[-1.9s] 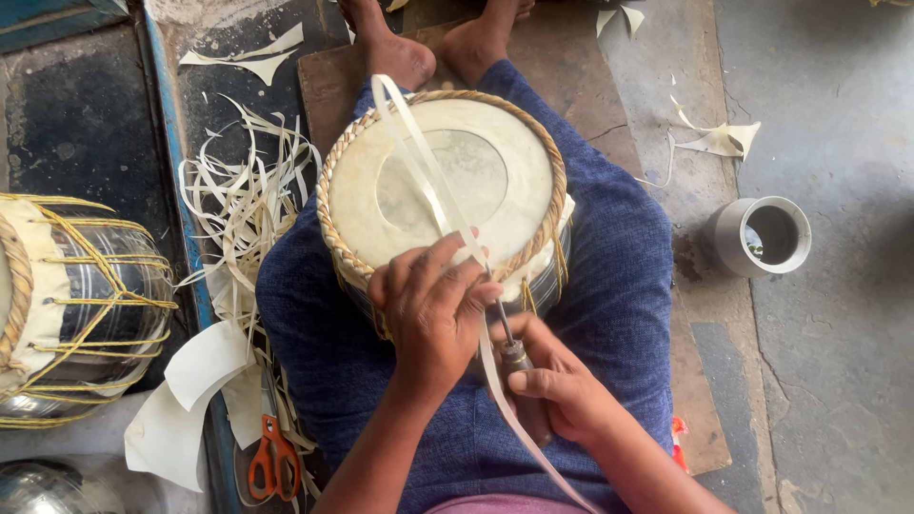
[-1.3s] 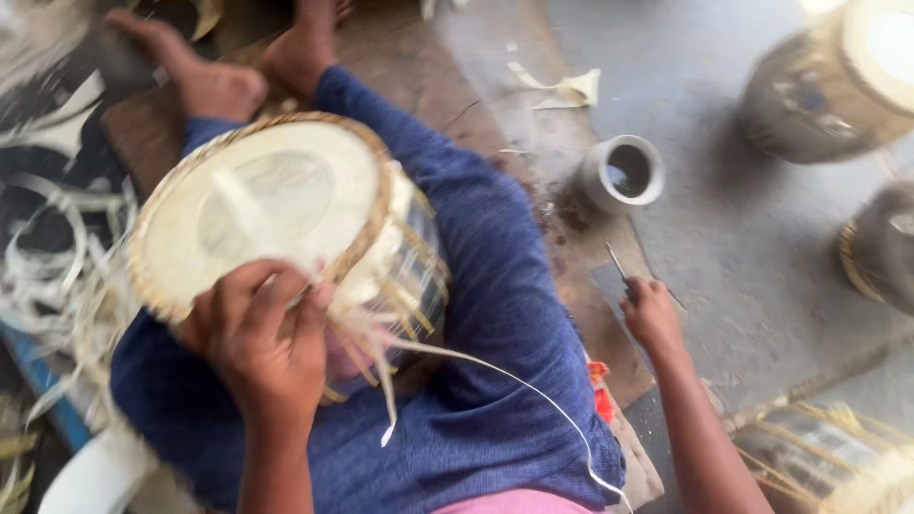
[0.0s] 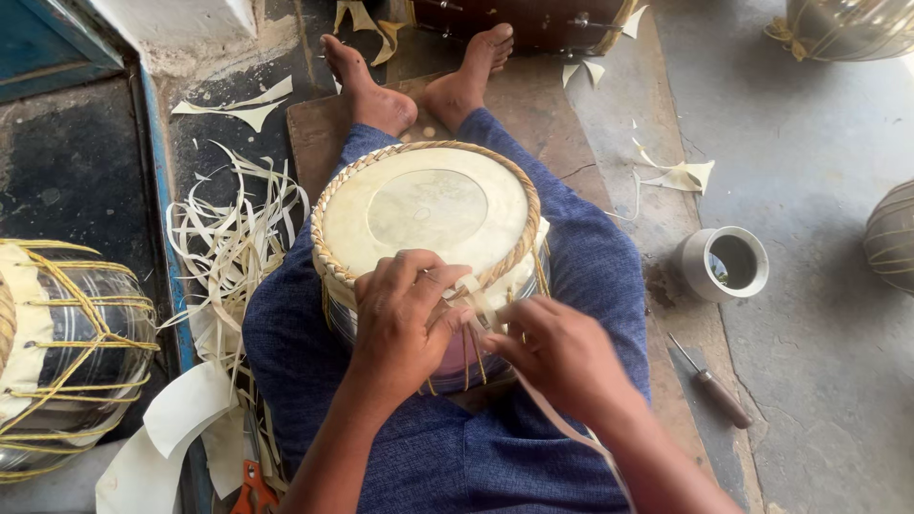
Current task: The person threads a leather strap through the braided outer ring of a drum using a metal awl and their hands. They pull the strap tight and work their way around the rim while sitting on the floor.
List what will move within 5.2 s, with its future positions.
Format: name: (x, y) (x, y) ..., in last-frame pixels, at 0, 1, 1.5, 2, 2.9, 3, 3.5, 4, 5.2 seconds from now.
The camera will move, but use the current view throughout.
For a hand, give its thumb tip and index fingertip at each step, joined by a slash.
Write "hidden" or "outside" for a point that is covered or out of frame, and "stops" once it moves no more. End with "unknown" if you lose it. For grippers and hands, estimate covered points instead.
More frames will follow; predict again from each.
metal awl with wooden handle: (717, 391) (717, 391) (716, 382) (715, 376) (740, 264) (737, 266) (810, 235) (809, 264) (420, 304)
drum with braided rim: (428, 228) (429, 215) (441, 231) (433, 251) (438, 281) (438, 278) (412, 284) (458, 298) (462, 295)
cream leather strap: (550, 414) (561, 415) (608, 414) (531, 375) hidden hidden hidden hidden hidden
cream leather strap: (483, 307) (498, 298) (630, 387) (563, 376) hidden hidden hidden hidden hidden
left hand: (467, 309)/(459, 269) (468, 291)/(460, 273) (481, 309)/(472, 279) (489, 350)/(473, 329) (467, 316)/(451, 308) (460, 252)/(444, 243) (417, 36)/(405, 37) (465, 193)/(458, 179) (433, 326)/(431, 311)
right hand: (500, 341)/(518, 331) (495, 328)/(511, 333) (705, 342)/(700, 332) (708, 390)/(728, 373) (723, 268)/(743, 252) (723, 273)/(744, 256) (821, 237)/(841, 226) (792, 244)/(777, 222) (393, 279)/(384, 261)

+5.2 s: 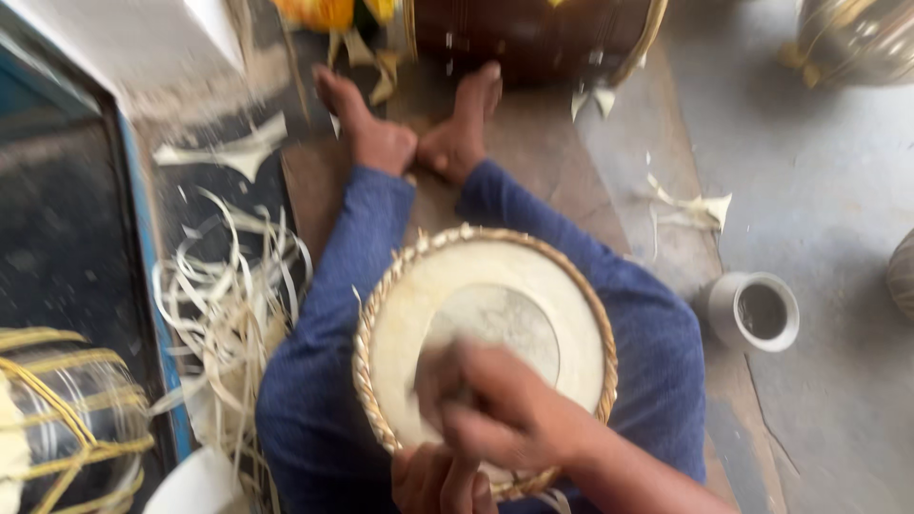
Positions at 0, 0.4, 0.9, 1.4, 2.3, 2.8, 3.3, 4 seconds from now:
metal awl with wooden handle: (457, 407) (505, 379) (494, 378) (487, 370) (487, 370) (487, 370) (487, 370) (454, 392)
drum with braided rim: (486, 357) (480, 327) (495, 325) stops
cream leather strap: hidden hidden outside (497, 498) (473, 508) (461, 493) (452, 481) (445, 478)
cream leather strap: hidden hidden (573, 512) (533, 485) (606, 503) (578, 507) (566, 477) outside
left hand: (469, 424)/(465, 405) (463, 426)/(457, 406) (467, 439)/(462, 427) (504, 491)/(490, 484) (445, 493)/(476, 484) unknown
right hand: (435, 402)/(425, 382) (500, 363)/(495, 353) (497, 354)/(488, 322) outside/(506, 513) outside outside outside (496, 436)/(499, 397)

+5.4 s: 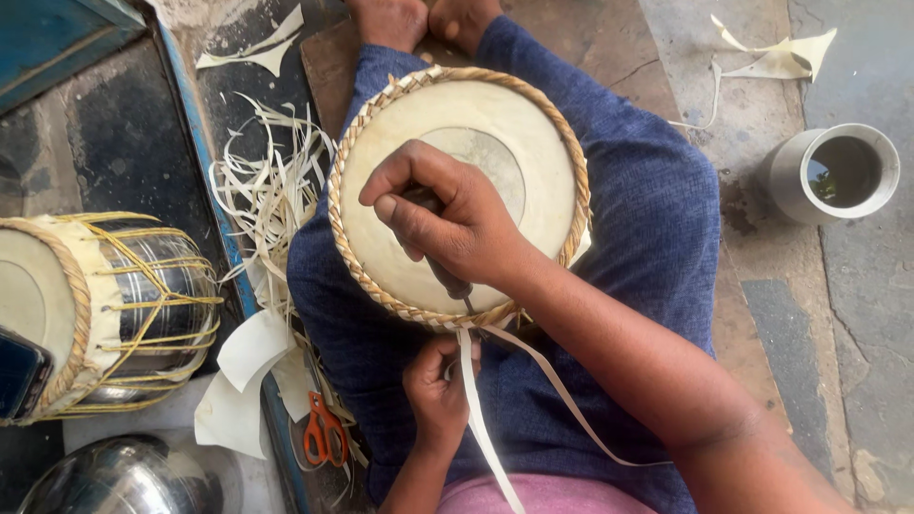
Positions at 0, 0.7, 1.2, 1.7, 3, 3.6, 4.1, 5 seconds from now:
metal awl with wooden handle: (441, 257) (441, 250) (454, 267) outside (780, 336) (780, 336) (780, 336) outside
drum with braided rim: (460, 197) (460, 197) (460, 197) (465, 225) (475, 207) (449, 197) (465, 217) (511, 227)
cream leather strap: (478, 421) (461, 370) (459, 367) (517, 228) (526, 92) (533, 175) (610, 164) (527, 174)
left hand: (475, 348)/(474, 352) (471, 349)/(474, 330) (484, 343)/(449, 342) (483, 325)/(460, 300) (465, 339)/(456, 299) (494, 307)/(469, 287) (497, 297)/(476, 303) (517, 308)/(497, 306)
right hand: (385, 207)/(375, 201) (381, 198)/(372, 190) (402, 215)/(393, 199) outside (552, 102)/(553, 93) (552, 187)/(586, 121) (747, 284)/(774, 268) outside

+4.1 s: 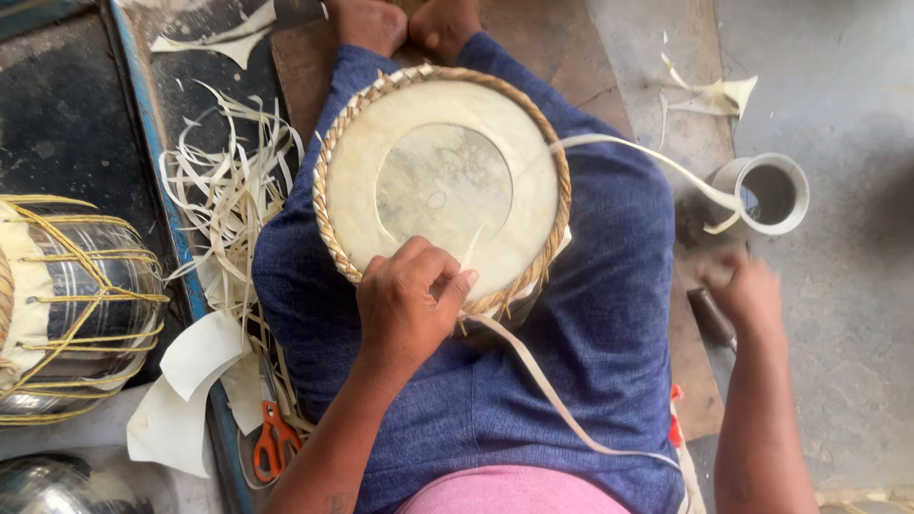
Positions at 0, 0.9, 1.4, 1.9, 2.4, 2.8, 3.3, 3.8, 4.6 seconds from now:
metal awl with wooden handle: (713, 320) (866, 210) (847, 140) (496, 158) (428, 180) (422, 169) (282, 173) (338, 231) (431, 260)
drum with braided rim: (443, 191) (509, 200) (444, 242) (400, 178) (408, 176) (405, 171) (400, 181) (445, 199) (445, 199)
cream leather strap: (586, 140) (500, 149) (477, 196) (483, 79) stops
cream leather strap: (550, 393) (550, 393) (550, 393) (550, 393) (550, 393) (550, 393) (550, 393) (550, 393) (513, 373)
left hand: (473, 276)/(452, 283) (491, 287)/(471, 285) (468, 319)/(444, 294) (458, 265)/(441, 269) (456, 271)/(448, 266) (433, 271)/(431, 244) (418, 276)/(412, 249) (409, 286)/(402, 268) (422, 353)/(432, 368)
right hand: (696, 259)/(718, 244) (842, 194)/(884, 164) outside (626, 85)/(565, 109) (466, 127)/(437, 190) (441, 127)/(426, 158) (397, 144)/(381, 154) (442, 238)/(446, 181) (617, 355)/(617, 355)

